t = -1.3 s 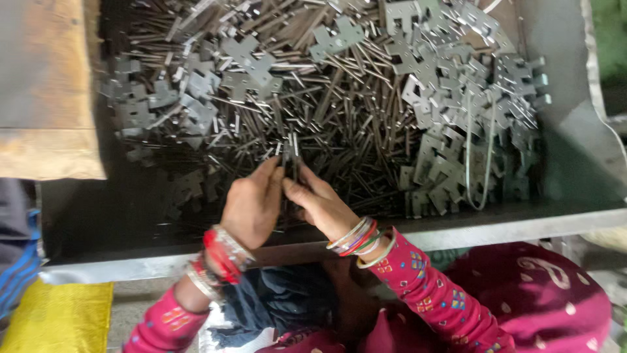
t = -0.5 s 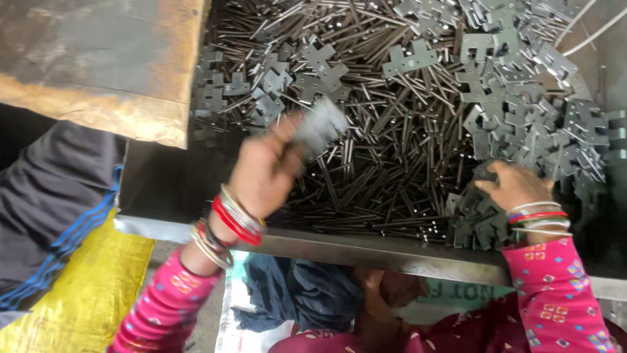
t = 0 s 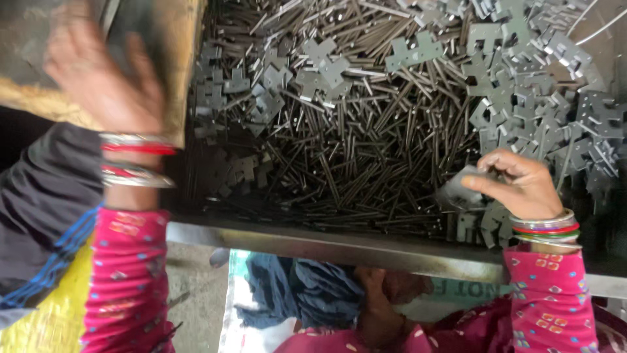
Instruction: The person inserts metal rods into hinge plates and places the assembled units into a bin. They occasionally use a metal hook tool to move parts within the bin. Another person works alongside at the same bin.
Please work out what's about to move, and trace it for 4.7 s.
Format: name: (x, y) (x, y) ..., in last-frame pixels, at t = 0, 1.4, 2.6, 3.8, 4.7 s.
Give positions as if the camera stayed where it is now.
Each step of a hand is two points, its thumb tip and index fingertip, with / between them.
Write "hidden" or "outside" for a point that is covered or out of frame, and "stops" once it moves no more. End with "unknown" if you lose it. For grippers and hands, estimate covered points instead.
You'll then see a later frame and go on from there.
notched steel hinge plate: (465, 186) (437, 142) (124, 27) (128, 57) (128, 57)
notched steel hinge plate: hidden (257, 144) (106, 23) (99, 51) (99, 51)
notched steel hinge plate: hidden hidden hidden (479, 166) (432, 176)
left hand: (135, 47)/(98, 17) (266, 138)/(267, 130) (118, 53)/(81, 16) (265, 153)/(261, 138) (328, 168)/(333, 143)
right hand: (471, 180)/(477, 166) (418, 142)/(418, 129) (497, 179)/(509, 168) (469, 160)/(453, 149) (424, 167)/(407, 157)

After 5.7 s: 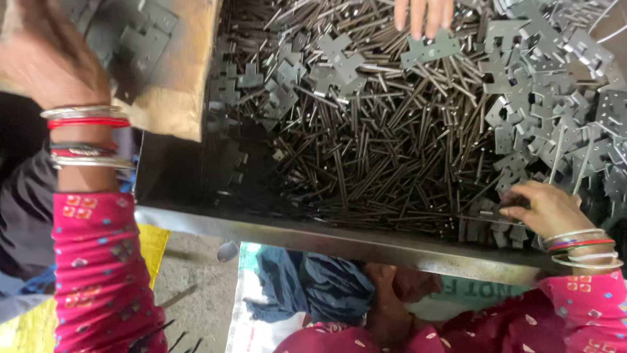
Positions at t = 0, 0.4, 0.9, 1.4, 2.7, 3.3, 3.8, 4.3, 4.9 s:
notched steel hinge plate: (205, 86) (73, 37) hidden hidden hidden hidden hidden hidden hidden
notched steel hinge plate: (150, 71) (56, 35) hidden hidden hidden hidden hidden hidden hidden
notched steel hinge plate: hidden (486, 206) (470, 161) (363, 190) hidden (120, 39) (120, 39) (120, 39) hidden
notched steel hinge plate: hidden hidden hidden (311, 149) hidden (95, 35) hidden hidden hidden
notched steel hinge plate: hidden hidden (429, 176) (429, 176) (409, 173) (511, 155) (396, 176) (476, 148) (375, 173)
notched steel hinge plate: hidden hidden hidden hidden (293, 161) (312, 165) (315, 150) (310, 138) (358, 166)
left hand: (61, 24)/(57, 9) (286, 138)/(279, 133) (233, 152)/(222, 143) (306, 141)/(300, 122) (125, 39)/(99, 1) (310, 166)/(313, 146) (321, 149)/(320, 142) (314, 126)/(319, 129) (354, 175)/(360, 151)
right hand: (502, 212)/(507, 200) (511, 201)/(511, 191) (454, 160)/(445, 162) (370, 191)/(368, 186) (414, 188)/(418, 161) (490, 162)/(486, 145) (409, 179)/(401, 170) (463, 139)/(449, 137) (394, 190)/(397, 163)

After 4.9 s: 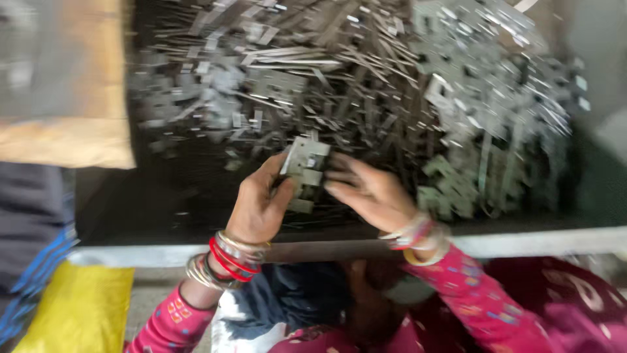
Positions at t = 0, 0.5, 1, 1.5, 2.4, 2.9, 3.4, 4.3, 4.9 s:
notched steel hinge plate: (312, 175) (215, 145) (103, 110) outside outside hidden hidden hidden hidden
notched steel hinge plate: hidden hidden (426, 172) (459, 154) (382, 135) (319, 154) (287, 162) hidden hidden
notched steel hinge plate: hidden hidden hidden (208, 102) (210, 128) (312, 154) (283, 162) hidden hidden
notched steel hinge plate: hidden hidden hidden hidden hidden hidden hidden (454, 122) (390, 122)
left hand: (291, 179)/(294, 154) outside outside (220, 131)/(207, 120) (207, 121)/(214, 119) (315, 181)/(308, 154) (268, 176)/(270, 153) (71, 37)/(67, 24) (214, 106)/(200, 84)
right hand: (338, 187)/(338, 160) (422, 174)/(436, 159) (420, 175)/(432, 161) (466, 132)/(449, 136) (365, 147)/(358, 145) (316, 168)/(318, 146) (418, 128)/(436, 119) (463, 114)/(460, 118) (378, 129)/(374, 122)

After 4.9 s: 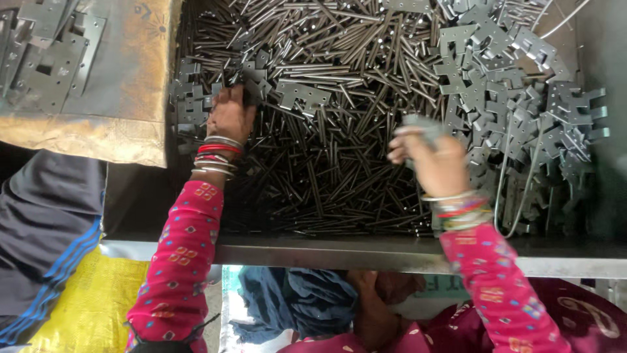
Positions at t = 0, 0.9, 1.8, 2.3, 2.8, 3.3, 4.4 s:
bent metal hook tool: (516, 181) (516, 181) (516, 181) (516, 181) (516, 181) (523, 175) (345, 217)
notched steel hinge plate: (421, 135) (434, 146) outside hidden hidden hidden hidden
notched steel hinge plate: (245, 86) (289, 111) outside hidden hidden hidden hidden
thin metal rod: (431, 134) (419, 143) hidden hidden hidden hidden hidden
left hand: (249, 109)/(238, 89) (285, 108)/(297, 104) (12, 9)/outside (44, 45)/(36, 20) (280, 204)/(280, 191) (252, 175)/(252, 170) (329, 198)/(346, 186)
right hand: (409, 142)/(405, 135) (428, 132)/(416, 129) (363, 174)/(353, 165) (350, 192)/(348, 175) (452, 188)/(463, 171) (506, 188)/(533, 183) (363, 253)/(362, 205)

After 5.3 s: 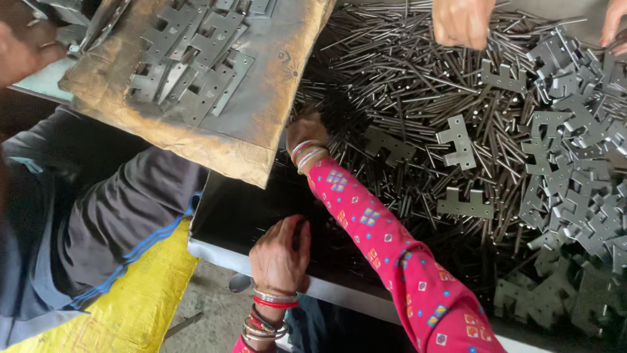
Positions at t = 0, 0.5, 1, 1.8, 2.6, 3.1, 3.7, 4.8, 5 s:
bent metal hook tool: (378, 189) (355, 151) (327, 159) (290, 169) (364, 178) (343, 174) (327, 187) (447, 234) (445, 255)
left hand: (304, 226)/(297, 221) (307, 225)/(301, 220) (305, 226)/(297, 220) (301, 228)/(293, 223) (299, 230)/(291, 226) (297, 231)/(289, 227) (239, 251)/(231, 230) (293, 246)/(287, 223) (302, 253)/(297, 221)
right hand: (291, 128)/(301, 117) (397, 163)/(380, 130) (298, 154)/(305, 139) (314, 177)/(309, 151) (422, 190)/(400, 153) (387, 180)/(368, 155) (371, 191)/(353, 165) (514, 259)/(491, 225) (511, 294)/(492, 255)

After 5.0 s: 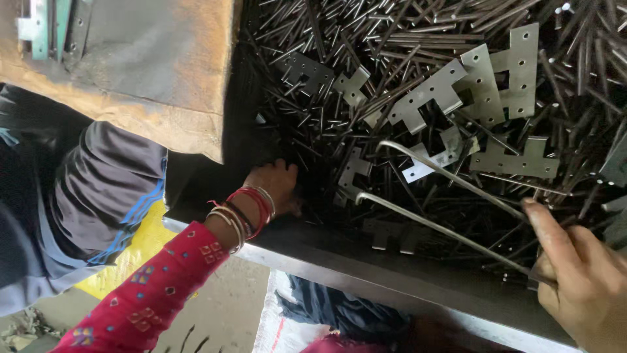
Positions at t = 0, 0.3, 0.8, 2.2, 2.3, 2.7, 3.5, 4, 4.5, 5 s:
bent metal hook tool: (465, 211) (507, 230) (529, 224) (523, 216) (523, 214) (520, 209) (356, 156) (395, 164) (408, 176) (443, 211)
left hand: (294, 212)/(286, 176) (287, 176)/(284, 171) (337, 211)/(328, 183) (323, 170)/(326, 146) (310, 148)/(314, 124) (255, 137)/(248, 111) (235, 158)/(225, 156) (243, 155)/(229, 152) (245, 150)/(237, 135) (254, 153)/(248, 141)
right hand: (552, 258)/(534, 211) (560, 279)/(563, 236) (574, 276)/(580, 255) (562, 274)/(579, 252) (558, 273)/(577, 252) (545, 265)/(574, 250) (418, 145)/(400, 121) (488, 150)/(457, 128) (505, 178)/(479, 157) (546, 212)/(513, 186)

